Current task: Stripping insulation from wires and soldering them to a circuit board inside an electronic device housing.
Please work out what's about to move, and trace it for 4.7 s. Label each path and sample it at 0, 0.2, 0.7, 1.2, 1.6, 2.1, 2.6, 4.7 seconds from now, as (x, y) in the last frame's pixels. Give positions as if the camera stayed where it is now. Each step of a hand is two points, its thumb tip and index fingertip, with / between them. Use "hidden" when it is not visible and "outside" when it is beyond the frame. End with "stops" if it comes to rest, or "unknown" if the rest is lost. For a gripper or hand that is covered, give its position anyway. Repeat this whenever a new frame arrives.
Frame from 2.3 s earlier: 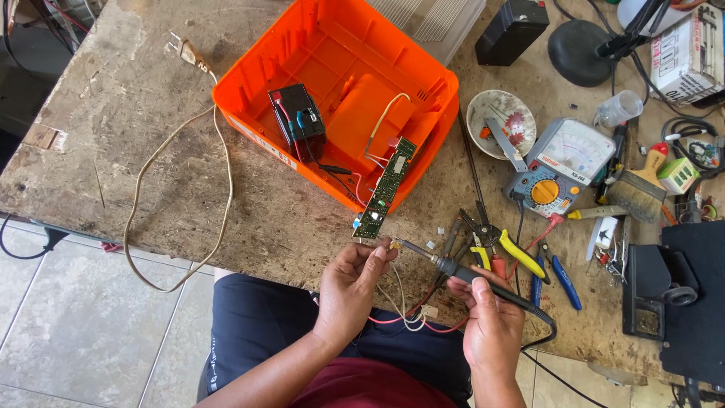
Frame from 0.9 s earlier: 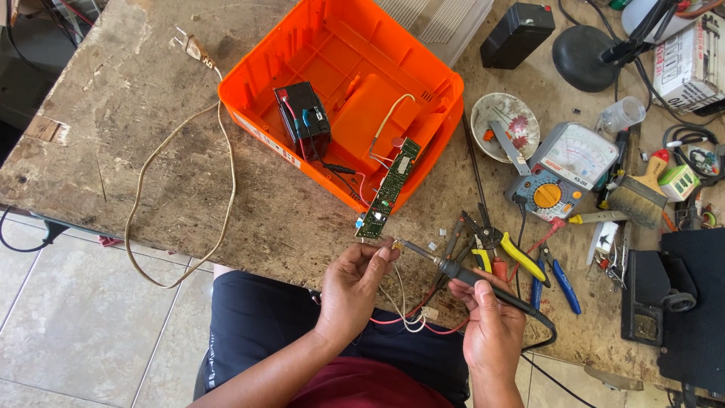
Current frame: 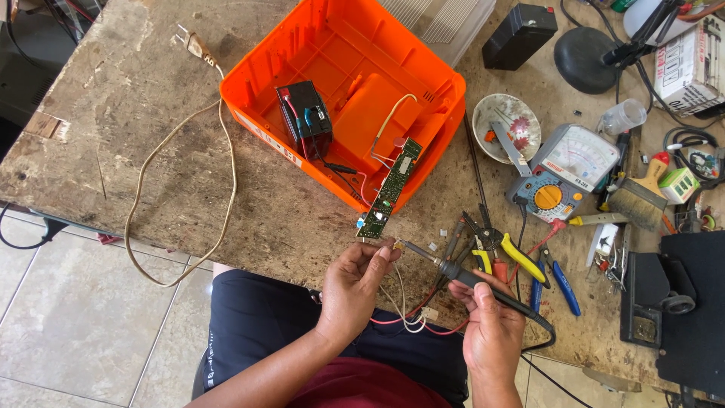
black soldering iron: (464, 275) (464, 275) (464, 274) (464, 275) (463, 275) (463, 275) (464, 276) (691, 347)
white wire with connector: (409, 320) (409, 320) (408, 320) (408, 320) (408, 320) (408, 320) (409, 321) (427, 308)
left hand: (386, 253)/(387, 262) (386, 253)/(387, 262) (386, 254)/(387, 261) (387, 252)/(388, 259) (384, 251)/(386, 260) (386, 252)/(388, 259) (384, 253)/(388, 259) (337, 235)/(354, 243)
right hand: (481, 289)/(474, 274) (482, 289)/(476, 274) (481, 288)/(475, 273) (481, 288)/(476, 273) (481, 288)/(475, 273) (481, 289)/(476, 275) (483, 288)/(476, 274) (677, 343)/(671, 328)

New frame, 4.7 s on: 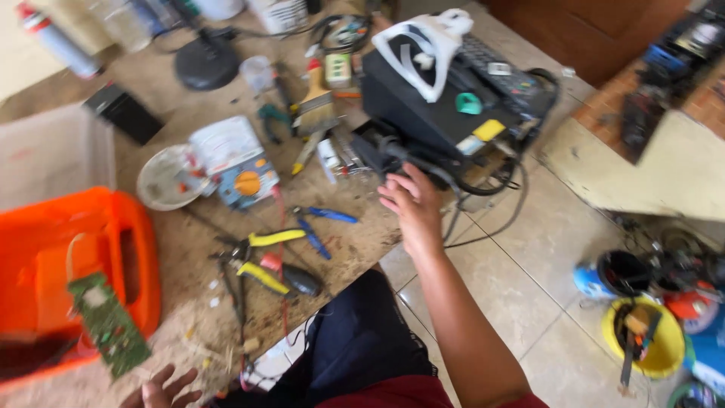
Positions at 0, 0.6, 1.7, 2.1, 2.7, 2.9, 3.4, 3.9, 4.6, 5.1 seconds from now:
black soldering iron: (419, 165) (405, 155) stops
green circuit board: (109, 324) (109, 324) (97, 315) (81, 331) (82, 330) (76, 336) (109, 328) (103, 325) (103, 325) (67, 336)
white wire with connector: (221, 357) (221, 357) (223, 316) (208, 329) (203, 346) (198, 350) (205, 352) (218, 325) stops
black and yellow desoldering pump: (285, 106) (285, 106) (285, 106) (285, 106) (285, 106) (285, 106) (285, 106) (285, 106) (286, 57) (128, 264)
left hand: (144, 381)/(172, 365) outside outside/(69, 402) (98, 385)/outside (128, 366)/(111, 401) (122, 373)/(111, 393) (113, 378)/(124, 375) unknown
right hand: (394, 181)/(405, 165) (213, 351)/(208, 340) (176, 331)/(174, 326) (164, 365)/(155, 357) (162, 382)/(156, 367) (162, 377)/(156, 367) (170, 347)/(165, 333) (281, 115)/(282, 108) (286, 67)/(291, 68) (131, 292)/(142, 295)

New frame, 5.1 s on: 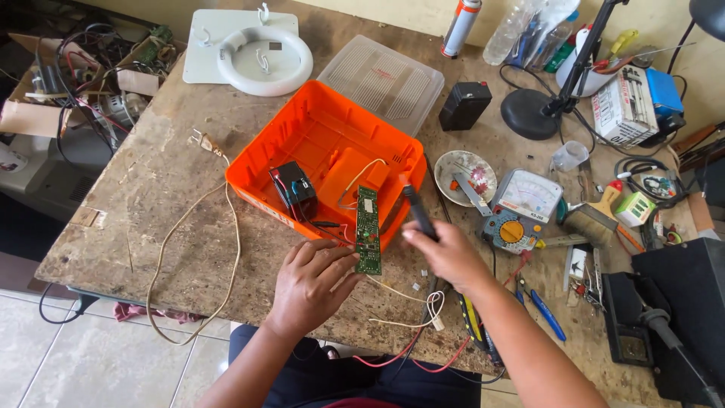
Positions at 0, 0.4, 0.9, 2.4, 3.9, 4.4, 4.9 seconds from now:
black soldering iron: (668, 338) (668, 338) (668, 338) (668, 338) (446, 290) (440, 290) (435, 288)
green circuit board: (368, 231) (359, 214) (368, 221) (375, 222) stops
black and yellow desoldering pump: (421, 218) (390, 203) (397, 211) (344, 228) (279, 244) (285, 253) (322, 218)
left hand: (365, 272)/(357, 259) (358, 258)/(351, 246) (361, 263)/(359, 251) (359, 259)/(335, 232) (302, 247)/(305, 244) (293, 257)/(314, 266) (346, 222)/(338, 208)
right hand: (409, 237)/(404, 242) (375, 225)/(375, 208) (383, 234)/(383, 218) (647, 362)/(656, 359) (452, 295)/(438, 288) (450, 300)/(446, 289) (441, 297)/(438, 285)

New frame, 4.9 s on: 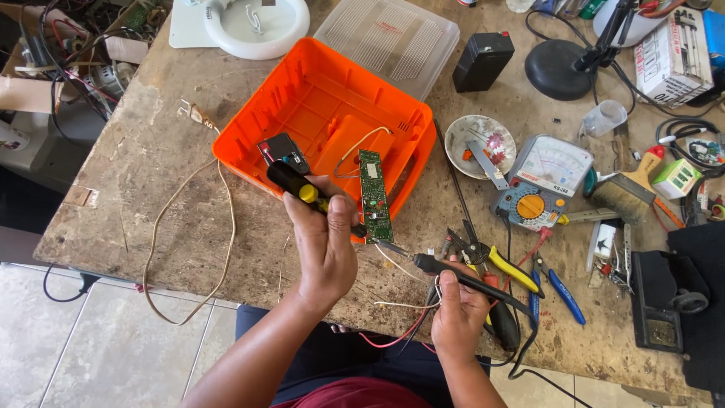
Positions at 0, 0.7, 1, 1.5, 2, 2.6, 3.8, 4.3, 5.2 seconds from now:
black soldering iron: (442, 269) (434, 271) (434, 271) (438, 269) (436, 273) (436, 272) (435, 273) (435, 272) (682, 343)
black and yellow desoldering pump: (310, 198) (301, 205) (300, 206) (306, 214) (306, 224) (317, 240) (294, 245) (308, 235) (223, 243)
left hand: (336, 202)/(329, 186) (325, 208)/(320, 192) (325, 209)/(319, 197) (331, 219)/(326, 206) (333, 229)/(324, 212) (347, 244)/(336, 225) (316, 252)/(315, 236) (335, 240)/(328, 225) (230, 222)/(204, 205)
right hand: (448, 279)/(446, 265) (442, 280)/(438, 268) (441, 280)/(437, 268) (446, 278)/(443, 263) (445, 280)/(442, 268) (445, 280)/(442, 268) (445, 280)/(440, 268) (445, 280)/(441, 268) (699, 368)/(676, 356)

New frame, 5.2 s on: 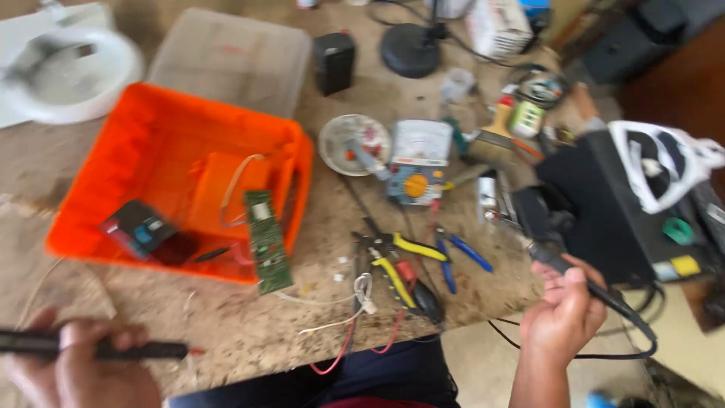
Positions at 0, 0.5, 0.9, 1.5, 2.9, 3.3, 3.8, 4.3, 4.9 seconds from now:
black soldering iron: (557, 262) (591, 245) (573, 232) (573, 232) (573, 232) (573, 232) (573, 232) (573, 232) (580, 232)
white wire with connector: (357, 297) (357, 297) (357, 297) (357, 297) (357, 297) (357, 297) (357, 297) (357, 297) (361, 317)
black and yellow desoldering pump: (96, 347) (124, 317) (145, 281) stops
blue-handled wire cutters: (455, 253) (455, 253) (455, 253) (460, 262) (298, 300) (369, 264) (465, 262) (462, 269) (462, 269)
left hand: (94, 322)/(50, 316) (118, 308)/(68, 309) (142, 312)/(124, 297) (246, 287)/(250, 280) (250, 296)/(245, 277) (254, 301)/(245, 279) (253, 285)/(244, 274) (270, 293)/(250, 280) (279, 302)/(265, 277)
right hand: (574, 277)/(558, 274) (603, 253)/(599, 247) (529, 255)/(545, 250) (453, 275)/(463, 265) (294, 315)/(319, 308) (365, 277)/(377, 283) (455, 270)/(471, 278) (473, 259)/(484, 252) (587, 240)/(594, 231)

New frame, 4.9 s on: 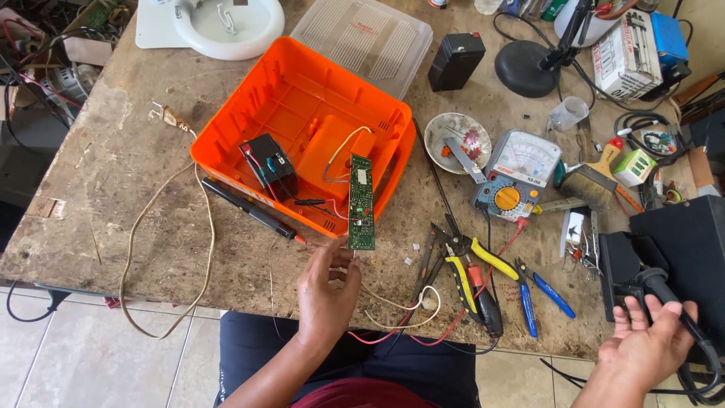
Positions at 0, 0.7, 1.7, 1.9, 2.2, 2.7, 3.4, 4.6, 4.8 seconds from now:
black soldering iron: (668, 298) (482, 300) (423, 285) (424, 285) (424, 285) (437, 283) (524, 283) (437, 290) (428, 285)
white wire with connector: (417, 306) (422, 309) (408, 317) (409, 316) (409, 317) (415, 317) (444, 313) (433, 251) (433, 251)
black and yellow desoldering pump: (253, 210) (253, 210) (253, 210) (253, 210) (253, 210) (253, 210) (253, 210) (228, 221) (226, 224)
left hand: (354, 265)/(348, 238) (357, 269)/(347, 243) (350, 276)/(342, 247) (350, 276)/(342, 247) (349, 275)/(343, 247) (349, 276)/(327, 257) (409, 282)/(390, 292) (262, 221)/(236, 231) (233, 226)/(208, 215)
right hand: (675, 308)/(685, 302) (504, 323)/(502, 301) (442, 297)/(437, 281) (442, 297)/(437, 282) (443, 296)/(437, 281) (456, 296)/(451, 282) (542, 304)/(542, 290) (451, 299)/(444, 291) (441, 293)/(433, 284)

